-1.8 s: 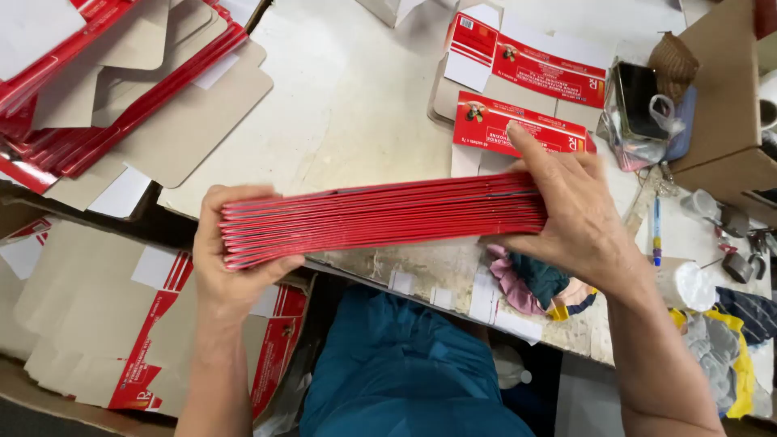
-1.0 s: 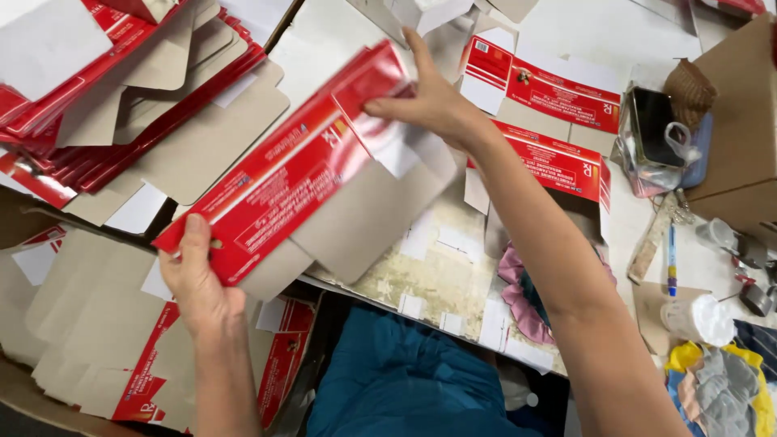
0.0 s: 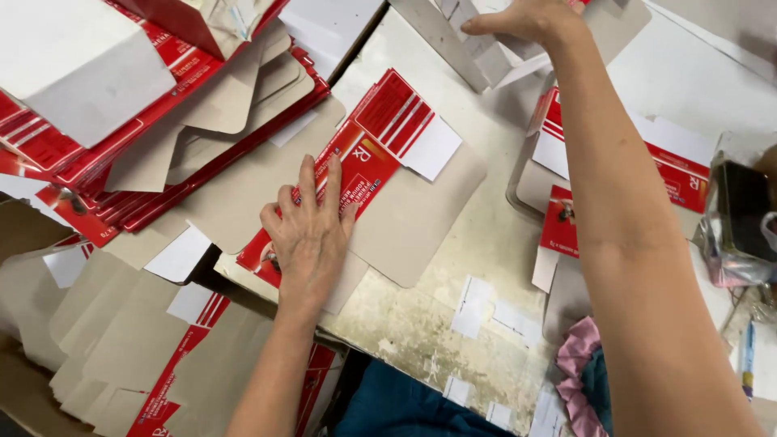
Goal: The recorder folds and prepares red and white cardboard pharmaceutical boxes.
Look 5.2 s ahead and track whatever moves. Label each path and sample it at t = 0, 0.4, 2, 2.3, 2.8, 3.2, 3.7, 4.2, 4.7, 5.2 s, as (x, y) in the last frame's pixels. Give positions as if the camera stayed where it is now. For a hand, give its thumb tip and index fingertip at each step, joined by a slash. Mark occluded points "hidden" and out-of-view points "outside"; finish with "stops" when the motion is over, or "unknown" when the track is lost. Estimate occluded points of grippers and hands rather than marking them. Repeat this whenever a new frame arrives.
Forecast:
wide white block: (480, 42) (482, 48) (417, 110) stops
narrow worn white block: hidden hidden hidden (353, 174) (292, 194) (401, 238) stops
pink and dark green cloth pad: (585, 376) (585, 376) (585, 376) (585, 376) (585, 376) (585, 376) (736, 434) (721, 397) (704, 400) (704, 400)
red and white carton: (563, 237) (563, 237) (563, 237) (563, 237) (563, 237) (563, 237) (615, 248) (449, 246) (551, 367) (541, 374)
red and white carton: (649, 164) (649, 164) (649, 164) (649, 164) (649, 164) (649, 164) (649, 164) (649, 164) (649, 164) (646, 182)
left hand: (351, 205)/(330, 156) (354, 209)/(330, 162) (349, 204)/(332, 156) (290, 219)/(277, 167) (279, 238)/(234, 206) (284, 245)/(231, 224) (571, 212)/(531, 159) (355, 261)/(349, 233) (500, 336)/(520, 293) (555, 375)/(559, 315)
right hand: (470, 35)/(503, 2) (480, 25)/(490, 25) unknown

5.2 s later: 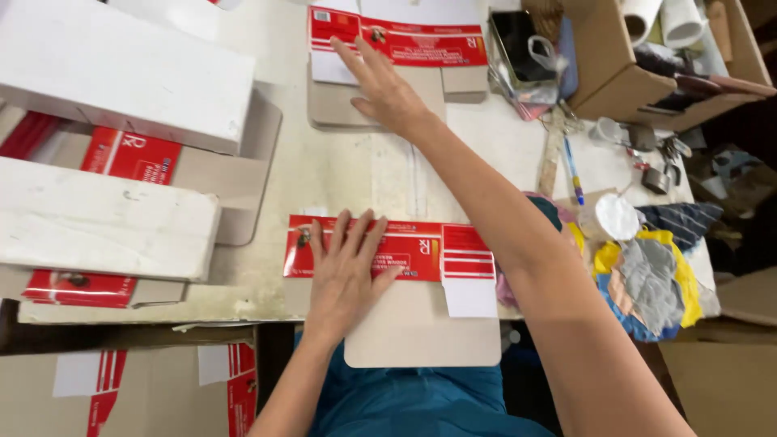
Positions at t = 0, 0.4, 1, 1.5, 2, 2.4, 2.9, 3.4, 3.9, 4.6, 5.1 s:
pink and dark green cloth pad: (546, 216) (546, 216) (546, 216) (546, 216) (546, 216) (546, 216) (546, 216) (517, 198) (542, 156) stops
red and white carton: (395, 58) (388, 74) (397, 258) (500, 280) (401, 281) (403, 277) (407, 282) (386, 294) (415, 284) stops
left hand: (398, 264)/(377, 213) (394, 262)/(373, 211) (353, 252)/(341, 224) (372, 222)/(367, 187) (293, 224)/(319, 211) (328, 266)/(302, 211) (336, 278)/(315, 226) (330, 285)/(295, 233) (361, 269)/(340, 221) (376, 279)/(337, 226) (378, 281)/(333, 227)
right hand: (354, 94)/(340, 34) (367, 115)/(333, 68) (510, 211)/(563, 153) (623, 230)/(685, 146) (463, 251)/(517, 195) (474, 256)/(522, 199) (485, 262)/(516, 224) (546, 217)/(567, 165) (501, 249)/(503, 215) (613, 231)/(605, 203) (534, 233)/(512, 217)

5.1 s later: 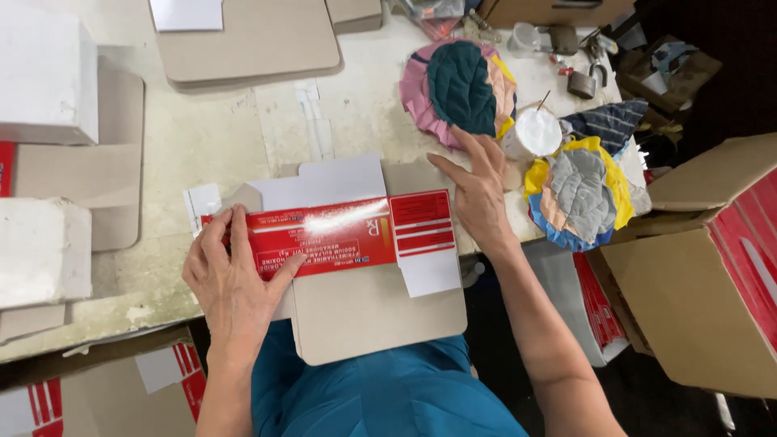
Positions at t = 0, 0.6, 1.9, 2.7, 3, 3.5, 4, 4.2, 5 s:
red and white carton: (340, 252) (333, 257) (374, 263) (336, 255) stops
red and white carton: (249, 36) (249, 36) (249, 36) (249, 36) (249, 36) outside (329, 237) (350, 229) (369, 236)
left hand: (305, 263)/(239, 214) (302, 259)/(249, 242) (378, 242)/(372, 243) (306, 219)/(289, 208) (343, 230)/(302, 178) (340, 229)/(301, 176) (298, 236)/(293, 215) (277, 236)/(286, 222) (291, 220)/(283, 181)
right hand: (461, 182)/(436, 169) (298, 224)/(245, 201) (343, 214)/(285, 135) (387, 180)/(382, 132) (286, 99)/(271, 2) (292, 63)/(243, 22) (427, 194)/(459, 127) (471, 176)/(527, 111) (460, 161)/(489, 113)

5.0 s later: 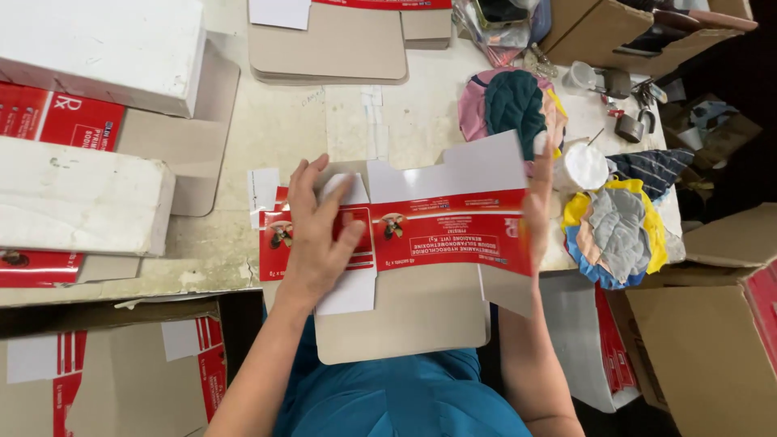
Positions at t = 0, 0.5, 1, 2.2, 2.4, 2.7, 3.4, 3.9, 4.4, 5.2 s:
red and white carton: (419, 243) (410, 247) (373, 251) (403, 257) (401, 258) (399, 256) (396, 251) (399, 251) (395, 264) (436, 278)
left hand: (355, 217)/(348, 177) (269, 185)/(298, 171) (262, 211)/(269, 178) (362, 263)/(318, 201) (361, 265)/(318, 202) (358, 263)/(315, 199) (358, 258)/(310, 218) (355, 256)/(305, 227) (378, 193)/(395, 143) (445, 252)/(427, 252)
right hand: (518, 183)/(559, 140) (508, 201)/(543, 147) (442, 213)/(493, 157) (606, 199)/(602, 168) (607, 207)/(598, 177) (554, 196)/(556, 168) (507, 193)/(496, 189) (362, 220)/(319, 200) (477, 222)/(554, 171) (405, 216)/(373, 143)

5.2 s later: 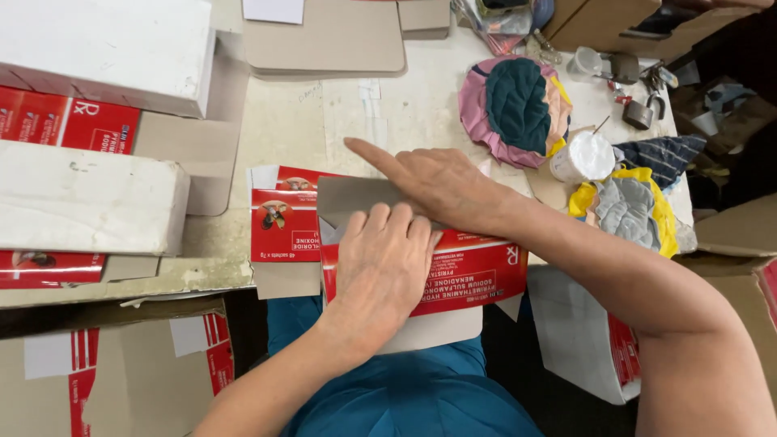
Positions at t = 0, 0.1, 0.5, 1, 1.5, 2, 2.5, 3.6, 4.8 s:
red and white carton: (431, 267) (438, 273) (385, 252) (257, 238) stops
red and white carton: (330, 32) (330, 32) (330, 32) (330, 32) outside (366, 221) (451, 243) (382, 249) (383, 249)
left hand: (437, 240)/(419, 241) (440, 237)/(422, 231) (355, 222)/(349, 218) (385, 220)/(355, 167) (377, 218)/(348, 170) (362, 209)/(335, 162) (324, 198)/(301, 149) (327, 234)/(285, 179) (341, 250)/(285, 191)
right hand: (398, 206)/(360, 134) (413, 212)/(373, 135) (460, 180)/(471, 128) (358, 102)/(362, 8) (376, 53)/(334, 11) (477, 178)/(516, 121) (595, 180)/(687, 107) (428, 212)/(493, 152) (519, 178)/(501, 161)

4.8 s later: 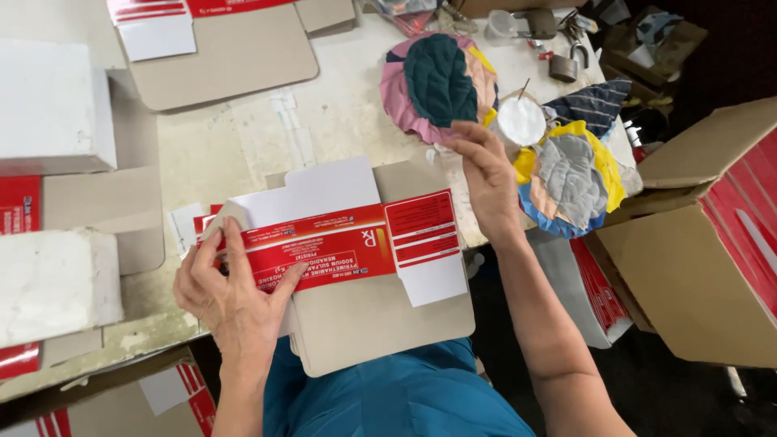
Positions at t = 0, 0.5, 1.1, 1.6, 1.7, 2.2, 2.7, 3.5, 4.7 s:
red and white carton: (346, 261) (346, 257) (323, 262) (338, 268) (340, 274) (374, 283) (333, 271) (316, 264) (316, 264)
red and white carton: (225, 42) (225, 42) (225, 42) (225, 42) (225, 42) (225, 42) (225, 42) outside (376, 243)
left hand: (304, 271)/(230, 225) (307, 265)/(244, 251) (287, 248)/(280, 190) (324, 242)/(309, 227) (341, 266)/(321, 262) (368, 245)/(350, 241) (288, 241)/(278, 241) (331, 240)/(289, 185) (259, 212)/(234, 165)
right hand: (465, 166)/(443, 153) (321, 217)/(282, 205) (396, 196)/(448, 136) (384, 253)/(365, 159) (386, 243)/(349, 173) (355, 222)/(293, 144) (398, 193)/(399, 138) (257, 81)/(215, 11) (486, 158)/(537, 82)

